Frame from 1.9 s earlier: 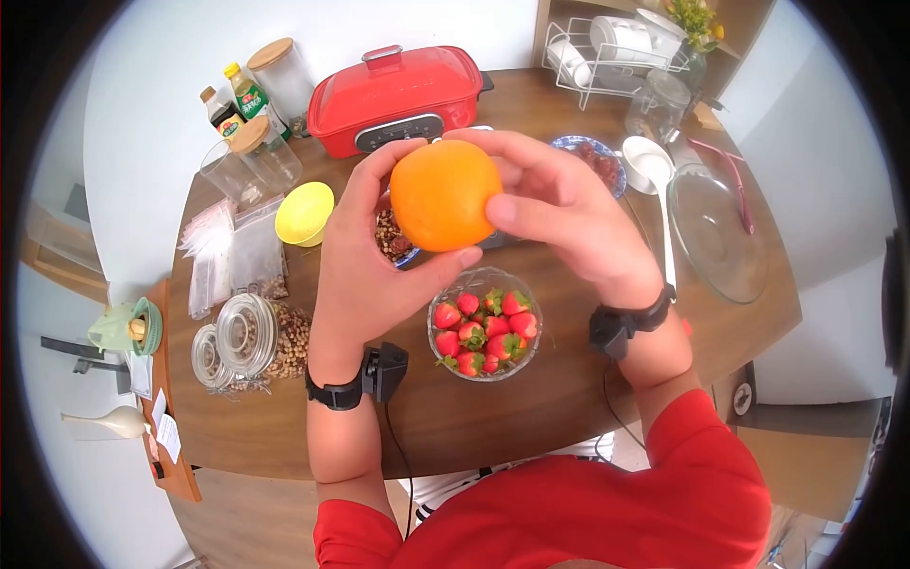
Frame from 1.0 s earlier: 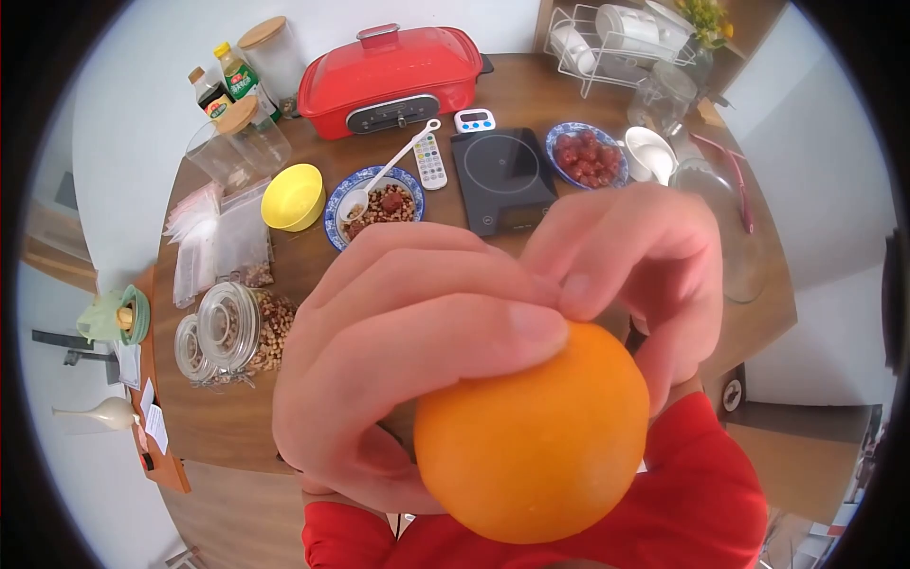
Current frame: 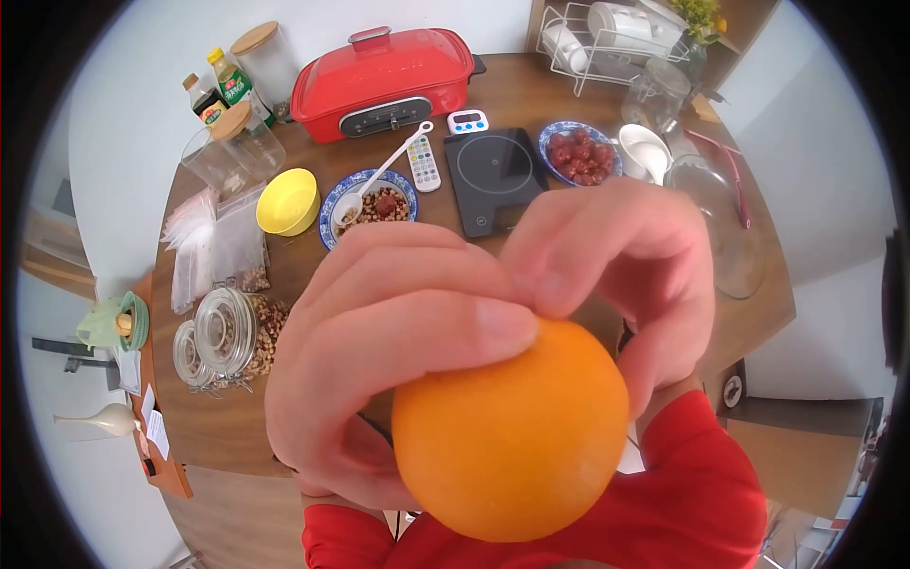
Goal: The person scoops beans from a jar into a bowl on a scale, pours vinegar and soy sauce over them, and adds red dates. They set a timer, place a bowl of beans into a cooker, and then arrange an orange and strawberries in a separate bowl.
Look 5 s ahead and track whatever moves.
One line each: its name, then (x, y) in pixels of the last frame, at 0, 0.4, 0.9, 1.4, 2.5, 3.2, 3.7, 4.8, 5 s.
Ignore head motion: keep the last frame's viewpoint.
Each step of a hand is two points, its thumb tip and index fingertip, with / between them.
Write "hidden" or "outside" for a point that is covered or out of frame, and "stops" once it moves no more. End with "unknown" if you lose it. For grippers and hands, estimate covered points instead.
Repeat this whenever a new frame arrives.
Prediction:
large orange: (510, 428) (497, 276) (469, 243) (456, 215) (429, 201) (433, 190) (432, 181) (435, 190) (429, 191)
left hand: (546, 384)/(508, 304) (483, 312)/(489, 194) (468, 288)/(458, 165) (448, 257)/(442, 142) (456, 261)/(394, 116) (455, 255)/(406, 119) (453, 244)/(404, 114) (439, 239)/(413, 134) (440, 241)/(403, 136)
right hand: (640, 434)/(546, 288) (554, 288)/(463, 139) (517, 270)/(450, 135) (481, 243)/(451, 125) (489, 154)/(451, 125) (484, 155)/(444, 137) (483, 170)/(443, 130) (455, 250)/(444, 129) (457, 251)/(443, 135)

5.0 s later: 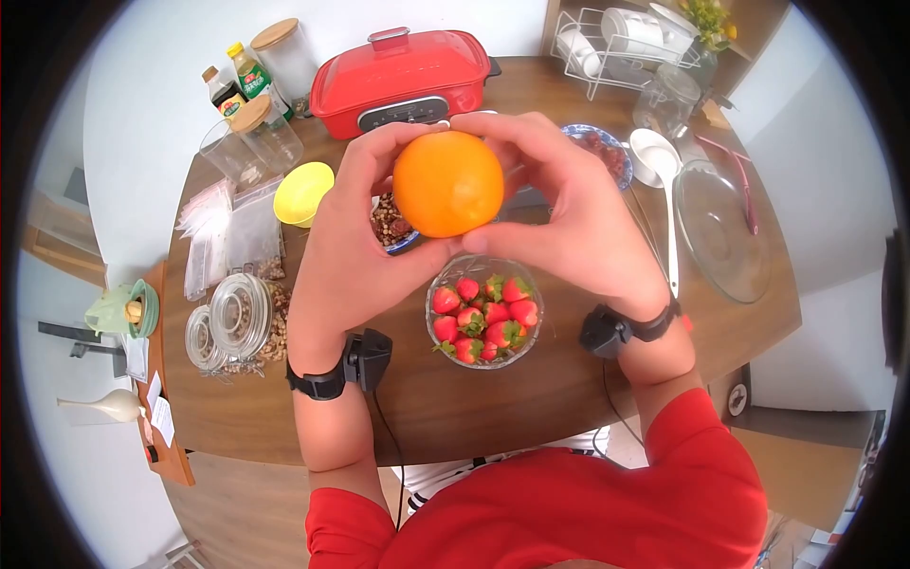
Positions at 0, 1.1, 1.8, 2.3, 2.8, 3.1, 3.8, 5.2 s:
large orange: (448, 184) (456, 184) (449, 180) (447, 170) (452, 171) (454, 181) (451, 189) (513, 388)
left hand: (456, 232)/(425, 132) (457, 229)/(428, 135) (459, 234)/(422, 126) (461, 229)/(414, 125) (460, 232)/(425, 135) (458, 232)/(421, 121) (464, 247)/(440, 138) (547, 407)/(558, 314)
right hand: (473, 241)/(463, 132) (485, 226)/(462, 123) (490, 204)/(463, 121) (480, 227)/(467, 115) (479, 224)/(472, 117) (480, 231)/(475, 122) (497, 189)/(490, 109) (515, 166)/(494, 173)

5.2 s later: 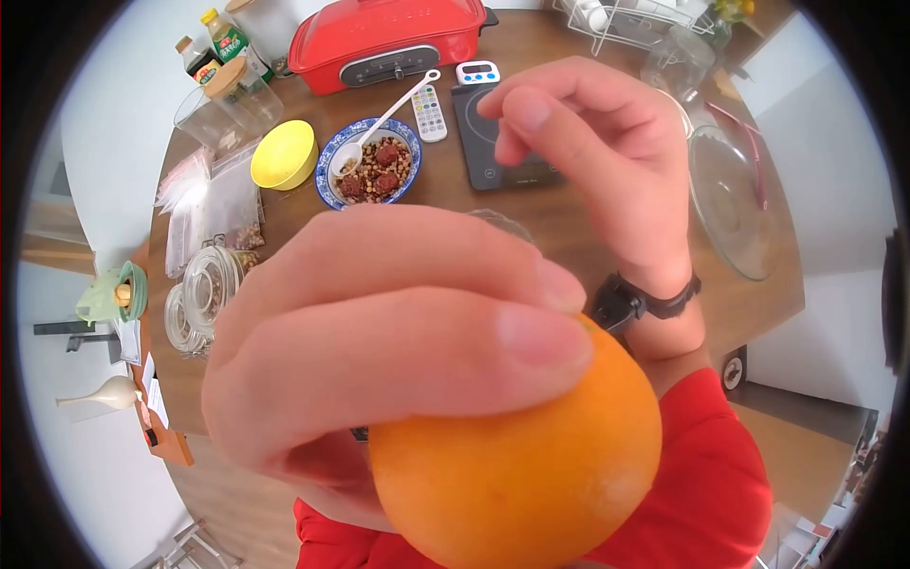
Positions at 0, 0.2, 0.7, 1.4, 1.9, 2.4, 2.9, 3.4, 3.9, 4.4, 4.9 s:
large orange: (515, 448) (503, 436) (319, 141) (356, 277) (341, 260) (360, 270) (363, 272) (349, 250) (341, 247) stops
red strawberry with leaves: (497, 302) (497, 302) (497, 302) (497, 302) (497, 302) (497, 302) (497, 302) (498, 301) (549, 324) (589, 463) (578, 451)
left hand: (563, 454)/(603, 334) (524, 449)/(577, 299) (273, 233)/(234, 113) (378, 301)/(331, 255) (358, 276)/(315, 237) (374, 288)/(346, 246) (375, 288)/(357, 240) (364, 256)/(339, 215) (395, 233)/(398, 223) (392, 230)/(406, 232) (405, 227)/(422, 231)
right hand: (516, 102)/(489, 112) (515, 101)/(492, 111) (525, 98)/(502, 100) (551, 120)/(527, 115) (526, 211)/(520, 197) (515, 221)/(507, 203) (509, 259)/(503, 232) (529, 308)/(536, 289) (558, 306)/(556, 292) (618, 416)/(600, 404) (606, 414)/(595, 397)

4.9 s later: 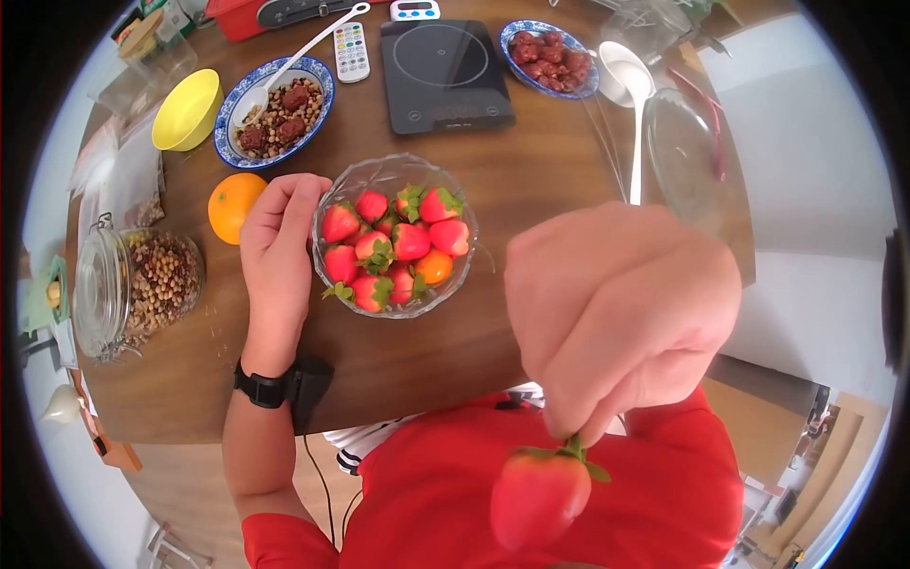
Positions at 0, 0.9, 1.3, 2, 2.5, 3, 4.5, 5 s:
red strawberry with leaves: (540, 495) (378, 222) (374, 219) (381, 230) (386, 230) (373, 217) (362, 220) (369, 222)
left hand: (306, 179)/(327, 183) (355, 252)/(341, 199) (360, 255)/(349, 210) (366, 262)/(353, 219) (368, 264)/(359, 218) (361, 252)/(347, 201) (359, 249)/(344, 207) (355, 250)/(341, 207)
right hand: (585, 459)/(564, 427) (423, 212)/(420, 207) (390, 258)/(407, 206) (386, 259)/(364, 209) (398, 253)/(356, 222) (392, 237)/(357, 192) (389, 225)/(377, 180) (423, 213)/(415, 207)

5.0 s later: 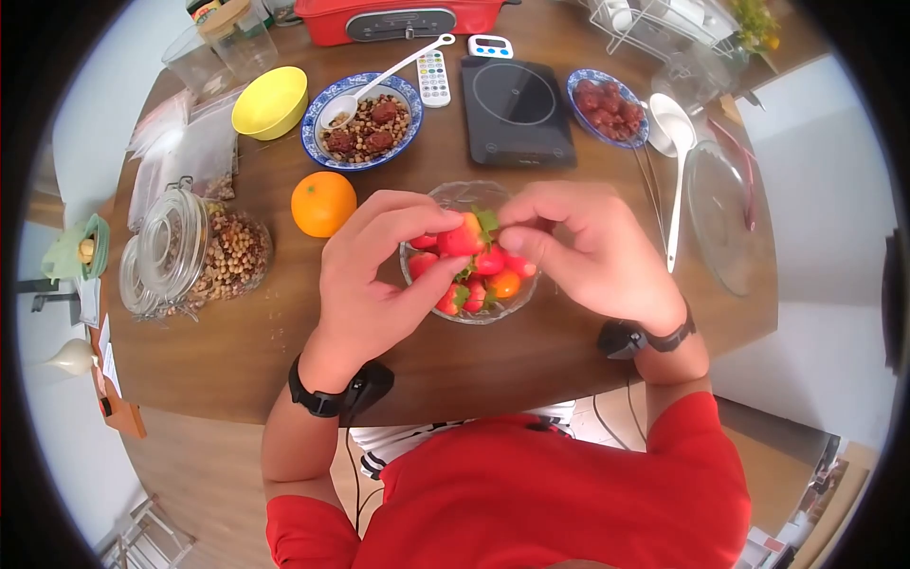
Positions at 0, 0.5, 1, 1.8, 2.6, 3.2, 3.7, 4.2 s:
red strawberry with leaves: (461, 235) (625, 467) (601, 442) (478, 212) (476, 204) stops
pale-topped leafless strawberry: (520, 263) (520, 263) (520, 263) (520, 263) (521, 258) (513, 264) (640, 454) (613, 450)
left hand: (450, 256)/(452, 216) (376, 210)/(400, 213) (371, 206)/(389, 190) stops
right hand: (515, 232)/(508, 227) (643, 384)/(638, 394) (633, 380)/(620, 378) (531, 207)/(521, 199) (555, 260)/(573, 257) (553, 260)/(553, 253) (648, 408)/(634, 395) (633, 398)/(617, 388)

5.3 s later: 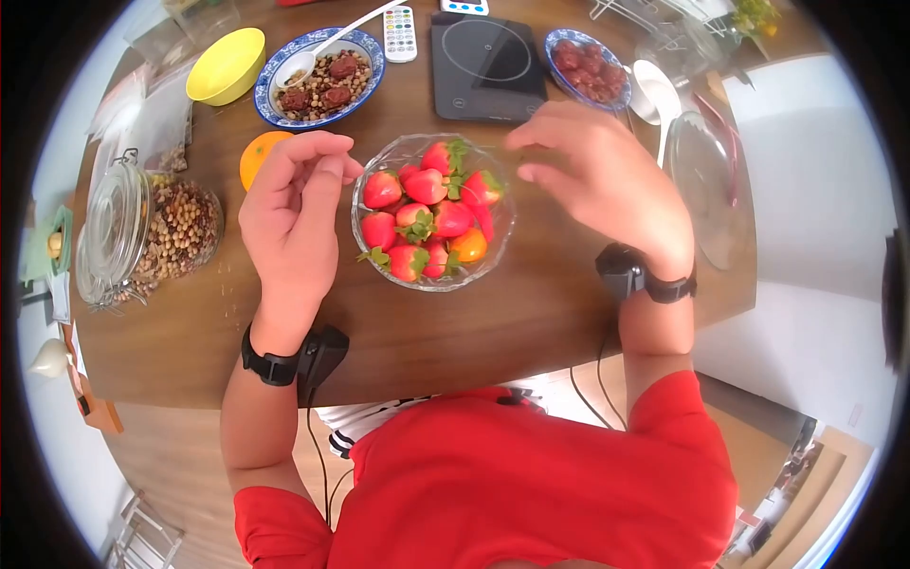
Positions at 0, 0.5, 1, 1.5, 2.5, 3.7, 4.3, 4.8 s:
red strawberry with long stem: (481, 189) (474, 196) (525, 270) (610, 446) (510, 298) (468, 198) stops
right hand: (537, 155)/(529, 139) (529, 178)/(530, 170) (573, 215)/(566, 215) (638, 368)/(638, 355) (582, 250)/(577, 245) (490, 260)/(496, 229) (472, 241)/(497, 230) (479, 247)/(480, 234)

